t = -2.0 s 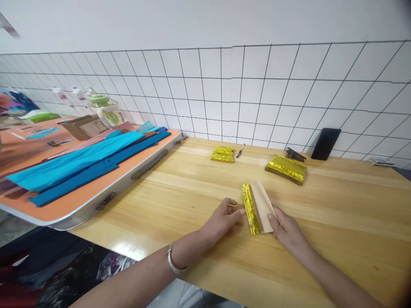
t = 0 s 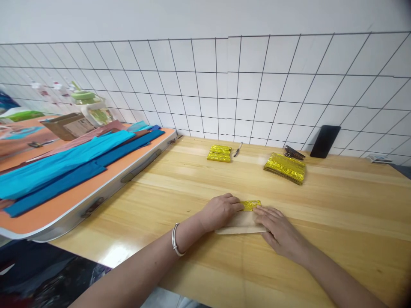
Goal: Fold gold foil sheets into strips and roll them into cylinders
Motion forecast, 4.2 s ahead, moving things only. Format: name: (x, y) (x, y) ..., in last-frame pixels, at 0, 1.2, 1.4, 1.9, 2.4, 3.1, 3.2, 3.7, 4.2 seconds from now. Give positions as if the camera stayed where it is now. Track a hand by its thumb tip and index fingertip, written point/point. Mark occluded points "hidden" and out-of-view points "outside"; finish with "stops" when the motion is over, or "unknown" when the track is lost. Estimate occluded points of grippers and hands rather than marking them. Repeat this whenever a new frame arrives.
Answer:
gold foil sheet with tan paper backing: (243, 217) (241, 214) (241, 213) (240, 211) (238, 211) (237, 211) (237, 211) (239, 211) (241, 211)
left hand: (238, 212)/(245, 212) (227, 219)/(222, 226) (226, 218)/(223, 222) (223, 217)/(222, 220) (221, 216)/(219, 218) (218, 214)/(222, 213) (219, 213)/(224, 213) (222, 218)/(229, 217) (224, 219)/(229, 218)
right hand: (267, 232)/(257, 225) (260, 216)/(263, 225) (259, 214)/(262, 221) (258, 213)/(263, 218) (257, 211)/(261, 216) (256, 211)/(260, 215) (256, 211)/(261, 215) (256, 210)/(260, 214) (260, 210)/(261, 212)

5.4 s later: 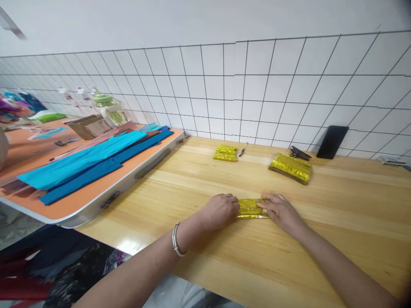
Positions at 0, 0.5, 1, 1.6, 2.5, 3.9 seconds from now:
left hand: (239, 212)/(235, 213) (244, 212)/(251, 207) (244, 223)/(256, 210) (242, 241)/(255, 215) (240, 242)/(254, 214) (239, 241)/(253, 214)
right hand: (268, 209)/(257, 204) (268, 209)/(258, 204) (268, 209)/(258, 204) (266, 209)/(257, 201) (262, 234)/(256, 219) (249, 232)/(249, 202)

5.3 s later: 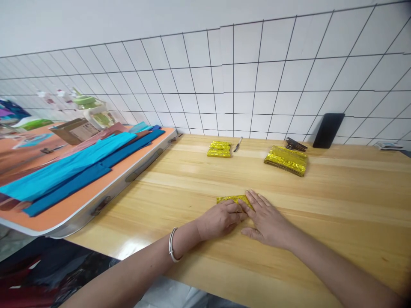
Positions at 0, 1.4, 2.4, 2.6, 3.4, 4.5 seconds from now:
left hand: (241, 224)/(249, 219) (214, 229)/(223, 221) (240, 226)/(247, 217) (240, 226)/(247, 218) (216, 232)/(225, 221) (243, 239)/(238, 201)

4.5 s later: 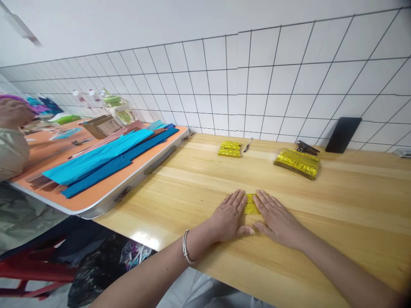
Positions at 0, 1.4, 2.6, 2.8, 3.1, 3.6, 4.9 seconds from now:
gold foil sheet with tan paper backing: (249, 204) (252, 205) (251, 209) (251, 210) (250, 209) (250, 208) (248, 216)
left hand: (254, 234)/(249, 198) (243, 239)/(244, 202) (240, 240)/(249, 219) (237, 227)/(249, 220) (238, 221)/(244, 221) (238, 220)/(242, 220) (239, 244)/(242, 233)
right hand: (256, 224)/(254, 198) (265, 227)/(266, 199) (266, 227)/(256, 211) (267, 230)/(258, 211) unknown

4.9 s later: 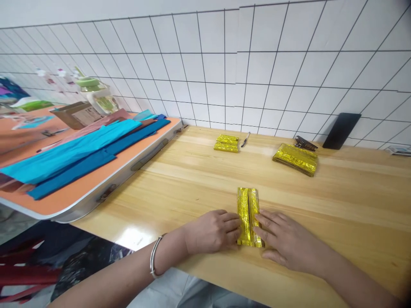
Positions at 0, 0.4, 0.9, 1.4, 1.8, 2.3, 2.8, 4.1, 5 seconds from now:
left hand: (240, 249)/(243, 235) (238, 242)/(241, 238) (244, 254)/(248, 238) (245, 247)/(252, 242) (242, 244)/(252, 243) (242, 244)/(249, 245) (246, 240)/(248, 239) (243, 235)/(240, 240) (244, 234)/(240, 239)
right hand: (264, 254)/(253, 228) (265, 256)/(256, 232) (265, 245)/(257, 237) (265, 243)/(257, 238) (263, 244)/(254, 237) (261, 244)/(252, 238) (259, 241)/(252, 236) (263, 238)/(266, 243) (261, 241)/(263, 239)

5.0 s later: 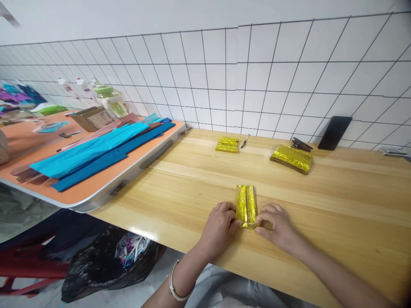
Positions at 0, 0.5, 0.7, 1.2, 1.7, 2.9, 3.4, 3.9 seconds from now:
left hand: (241, 221)/(237, 225) (240, 220)/(238, 225) (240, 221)/(238, 225) (240, 221)/(236, 224) (240, 221)/(237, 221) (242, 224)/(248, 227) stops

